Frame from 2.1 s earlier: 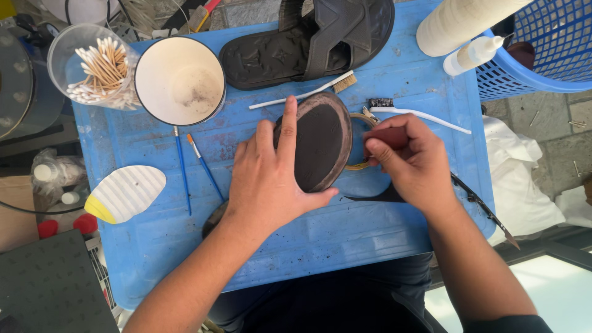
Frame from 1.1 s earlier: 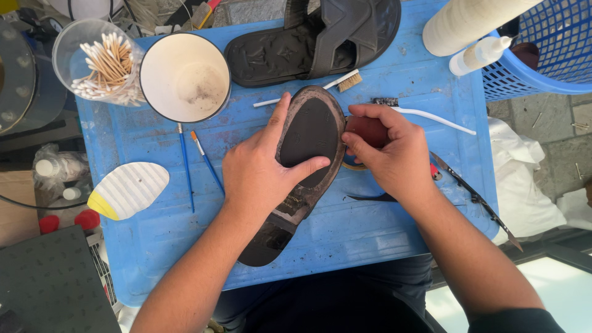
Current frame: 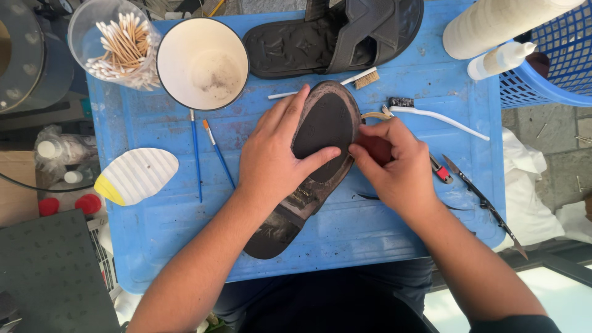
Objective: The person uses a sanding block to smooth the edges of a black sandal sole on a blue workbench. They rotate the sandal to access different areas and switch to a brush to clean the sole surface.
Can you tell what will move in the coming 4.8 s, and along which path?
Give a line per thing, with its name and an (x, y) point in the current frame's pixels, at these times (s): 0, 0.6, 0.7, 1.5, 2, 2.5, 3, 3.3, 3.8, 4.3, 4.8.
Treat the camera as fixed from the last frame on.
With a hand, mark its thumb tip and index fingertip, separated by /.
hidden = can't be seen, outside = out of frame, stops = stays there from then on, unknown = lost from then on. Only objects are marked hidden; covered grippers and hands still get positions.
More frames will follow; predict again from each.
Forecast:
reddish-brown sanding block: (374, 148) (377, 152) (366, 175) (364, 176) (371, 165) (370, 166) (406, 144) (421, 129) (383, 146) hidden hidden
left hand: (341, 155)/(303, 86) (339, 154)/(306, 86) (340, 154)/(307, 86) (340, 155)/(307, 85) (341, 157)/(307, 88) (340, 157)/(307, 87) (338, 153)/(306, 87) (343, 173)/(324, 99) (342, 192)/(321, 99) (342, 199)/(321, 102) (340, 197)/(320, 100)
right hand: (353, 154)/(364, 139) (351, 159)/(359, 152) (348, 165)/(357, 158) (350, 165)/(357, 162) (354, 158)/(362, 157) (354, 161)/(360, 159) (391, 142)/(405, 126) (408, 134)/(424, 127) (368, 169)/(368, 153) (367, 177)/(352, 160) (366, 180)/(350, 167)

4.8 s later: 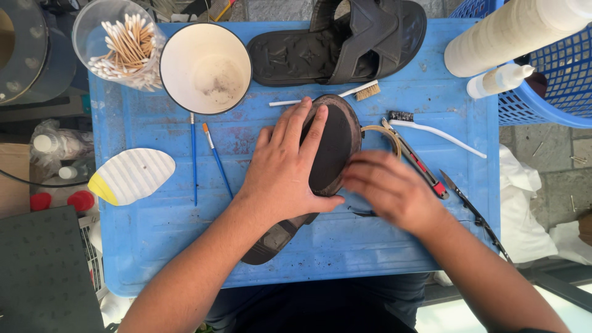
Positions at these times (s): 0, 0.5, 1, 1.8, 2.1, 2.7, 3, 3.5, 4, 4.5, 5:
black sandal with worn brown-edged sole: (302, 179) (300, 181) (291, 191) (298, 177) (303, 176) (300, 173) (301, 175) (299, 177) (294, 187) (296, 178) (298, 177)
reddish-brown sanding block: hidden hidden hidden hidden hidden hidden (419, 135) (416, 131) (393, 135) (417, 132) (394, 141)
left hand: (336, 203)/(320, 107) (335, 205)/(320, 108) (325, 207)/(311, 111) (336, 201)/(317, 102) (332, 205)/(323, 102) (330, 202)/(322, 98) (339, 187)/(327, 98) (312, 140)/(306, 88) (314, 157)/(337, 103) (353, 205)/(350, 109) (356, 205)/(353, 109)
right hand: (362, 187)/(348, 174) (357, 187)/(344, 173) (351, 197)/(338, 179) (361, 170)/(350, 159) (367, 173)/(356, 160) (361, 185)/(349, 171) (408, 139)/(417, 130) (402, 143)/(417, 122) (388, 143)/(382, 136) (433, 131)/(424, 130) (399, 141)/(407, 128)

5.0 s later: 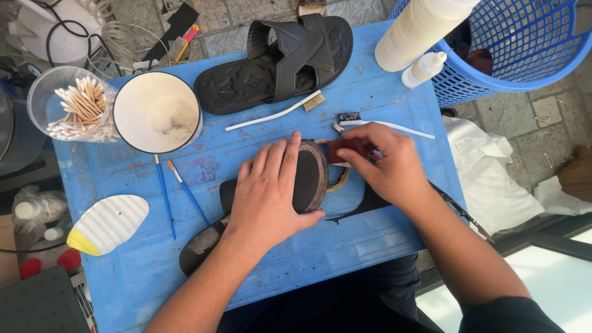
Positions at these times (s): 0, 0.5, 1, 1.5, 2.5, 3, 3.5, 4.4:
long thin black knife: (453, 203) (453, 203) (444, 176) (389, 140) (387, 146) (386, 151) (388, 156) (391, 157)
right hand: (342, 152)/(346, 138) (421, 162)/(423, 149) (424, 177)/(424, 161) (339, 163)/(330, 152) (330, 161)/(332, 154) (330, 163)/(332, 157) (332, 167)/(333, 159) (332, 168)/(335, 161)

